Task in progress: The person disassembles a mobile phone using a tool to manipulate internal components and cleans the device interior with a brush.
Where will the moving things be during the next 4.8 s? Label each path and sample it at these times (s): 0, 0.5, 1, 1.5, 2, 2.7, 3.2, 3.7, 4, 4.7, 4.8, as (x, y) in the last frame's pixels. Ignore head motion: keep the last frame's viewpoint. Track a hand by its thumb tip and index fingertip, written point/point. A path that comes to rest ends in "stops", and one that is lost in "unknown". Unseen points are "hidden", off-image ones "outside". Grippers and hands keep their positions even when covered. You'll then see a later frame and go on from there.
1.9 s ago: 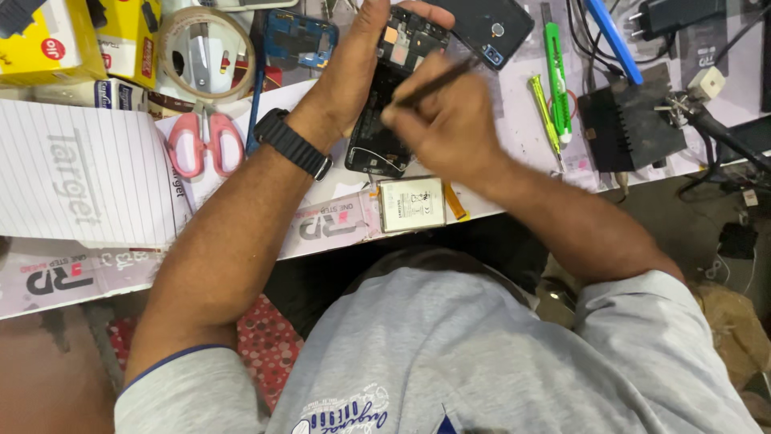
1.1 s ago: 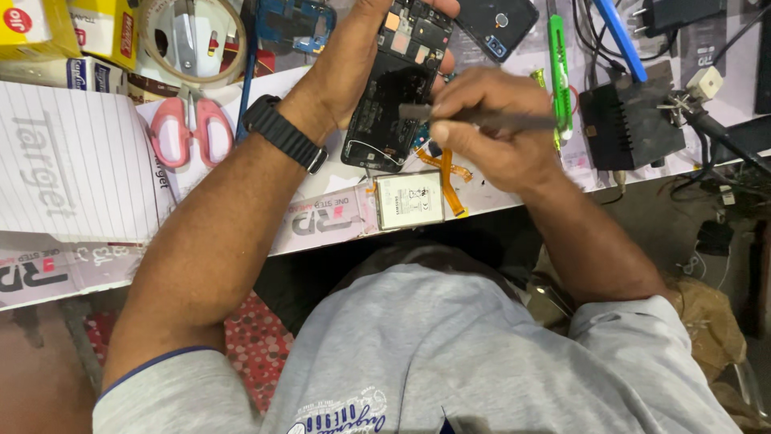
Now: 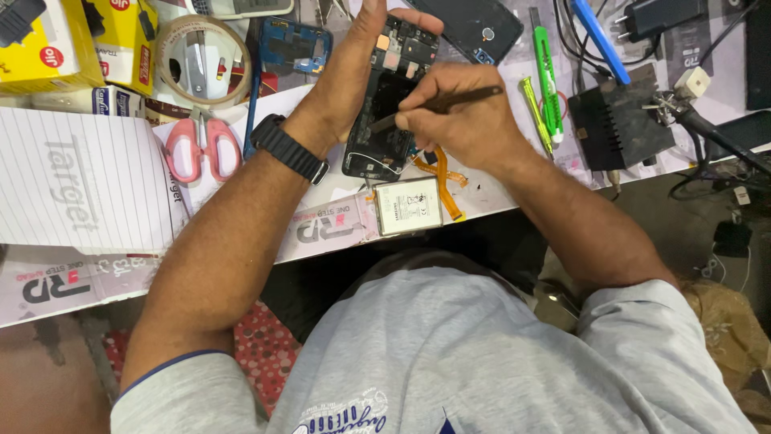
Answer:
thin dark metal scraper: (437, 107) (436, 90) (437, 93) (430, 97) (432, 83) (435, 79) (424, 87) (426, 69) (438, 52) (444, 66) (436, 73)
left hand: (370, 1)/(436, 31) outside/(434, 19) outside/(431, 23) outside/(440, 24) outside/(437, 28) outside/(438, 25) outside/(439, 20) outside/(435, 19) outside/(427, 24) outside/(436, 30) outside/(438, 29)
right hand: (402, 115)/(408, 113) (402, 109)/(405, 104) (390, 121)/(395, 116) (393, 114)/(400, 111) (390, 112)/(401, 108) (389, 105)/(400, 104) (388, 103)/(394, 100) (389, 92)/(397, 87) (392, 82)/(402, 82) (394, 95)/(408, 91) (396, 90)/(408, 88)

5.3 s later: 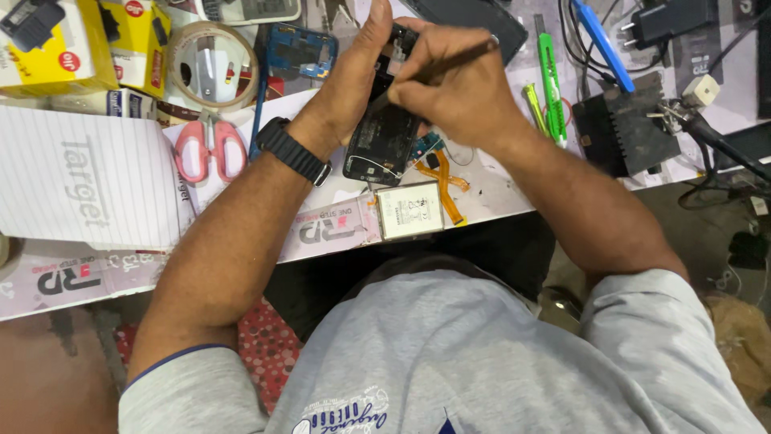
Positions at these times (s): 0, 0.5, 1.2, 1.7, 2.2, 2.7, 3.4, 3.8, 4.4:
thin dark metal scraper: (434, 75) (433, 96) (433, 104) (422, 127) (423, 120) (409, 147) (408, 163) (411, 150) (404, 163)
right hand: (393, 106)/(401, 105) (388, 124)/(395, 122) (389, 122)/(399, 124) (387, 129)/(396, 132) (388, 123)/(396, 125) (387, 137)/(394, 139) (384, 145)/(386, 148) (383, 142)/(383, 146) (376, 150)/(376, 155)

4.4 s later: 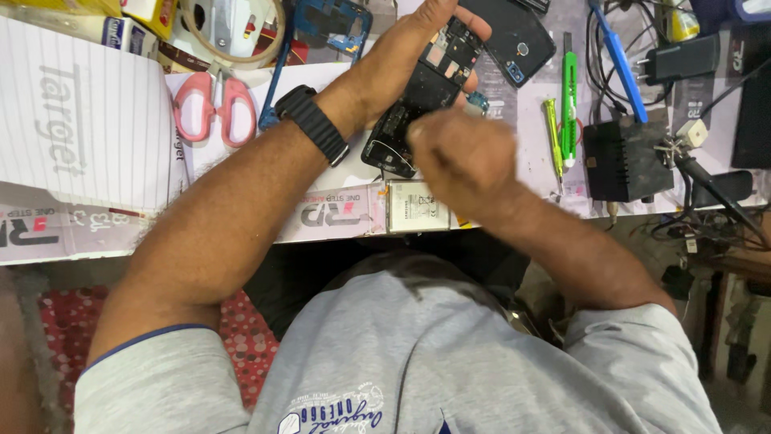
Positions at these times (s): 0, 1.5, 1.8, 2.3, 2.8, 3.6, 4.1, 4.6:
thin dark metal scraper: (443, 159) (427, 175) (444, 149) (443, 161) (448, 144) (455, 131) (434, 165) (457, 129)
right hand: (414, 140)/(418, 146) (405, 143)/(413, 146) (414, 129)/(423, 130) (417, 134)/(427, 136) (424, 127)/(430, 125) (424, 121)/(427, 126) (414, 125)/(419, 134) (422, 120)/(429, 127)

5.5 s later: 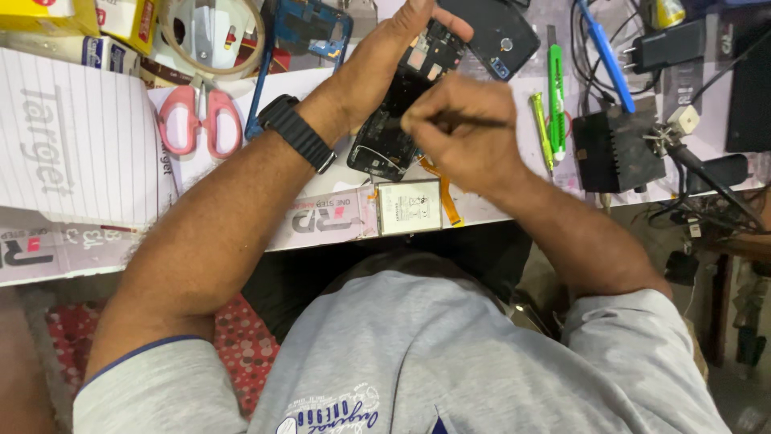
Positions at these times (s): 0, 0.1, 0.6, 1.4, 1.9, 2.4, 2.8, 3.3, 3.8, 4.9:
opened black phone chassis: (405, 100) (404, 99) (405, 97) (409, 94) (409, 81) (410, 88) (416, 95) (406, 95) (399, 98) (404, 91)
thin dark metal scraper: (448, 121) (446, 114) (449, 120) (550, 130) (564, 126) (522, 81) stops
right hand: (409, 119)/(419, 121) (410, 112)/(418, 112) (407, 122)/(416, 122) (512, 152)/(535, 113) (524, 145)/(554, 105) (467, 158)/(499, 131) (491, 134)/(503, 102) (383, 204)/(375, 113) (395, 181)/(375, 102) (470, 132)/(481, 121)

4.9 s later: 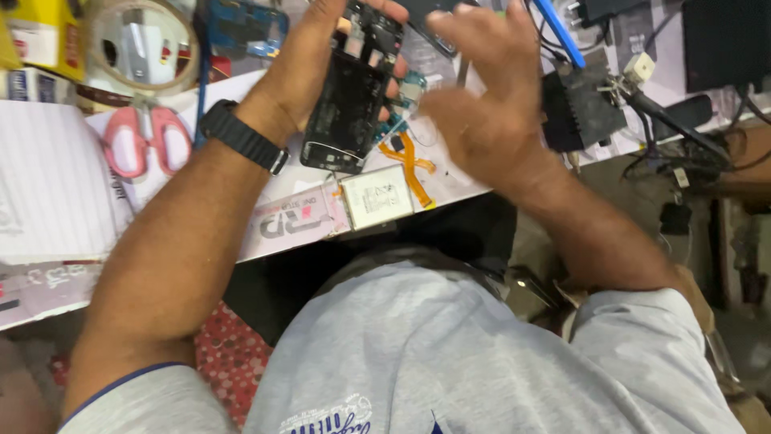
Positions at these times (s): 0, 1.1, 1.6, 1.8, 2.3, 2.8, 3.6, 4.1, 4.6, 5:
blue-handled brush: (555, 24) (555, 24) (555, 24) outside (423, 87) (410, 136) (370, 126) (372, 100) (381, 127) (408, 108)
left hand: outside/(397, 25) outside/(409, 20) outside/(409, 18) outside/(413, 14) outside/(400, 19) outside/(394, 15) outside/(393, 15) outside/(397, 18) outside/(386, 16) outside/(382, 34)
right hand: (425, 117)/(433, 104) outside outside (548, 10)/outside (447, 104)/(436, 80) (435, 133)/(411, 125) (404, 124)/(376, 111) (403, 103)/(382, 85) (409, 130)/(389, 117) (431, 102)/(412, 94)

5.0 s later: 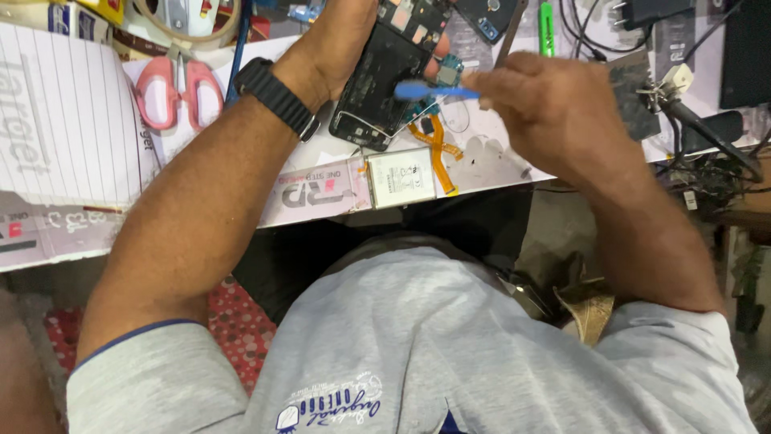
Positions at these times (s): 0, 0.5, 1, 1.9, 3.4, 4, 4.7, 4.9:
blue-handled brush: (458, 92) (437, 144) (417, 149) (414, 156) (453, 105) (455, 77) (447, 72) (474, 49)
left hand: outside/(438, 15) outside/(438, 35) outside/(435, 33) outside/(434, 35) outside/(446, 2) outside/(447, 0) outside/(453, 0) outside
right hand: (483, 88)/(465, 78) (480, 146)/(449, 130) (452, 148)/(422, 133) (437, 153)/(416, 141) (479, 112)/(467, 89) (494, 82)/(470, 62) (470, 85)/(457, 61) (504, 76)/(483, 48)

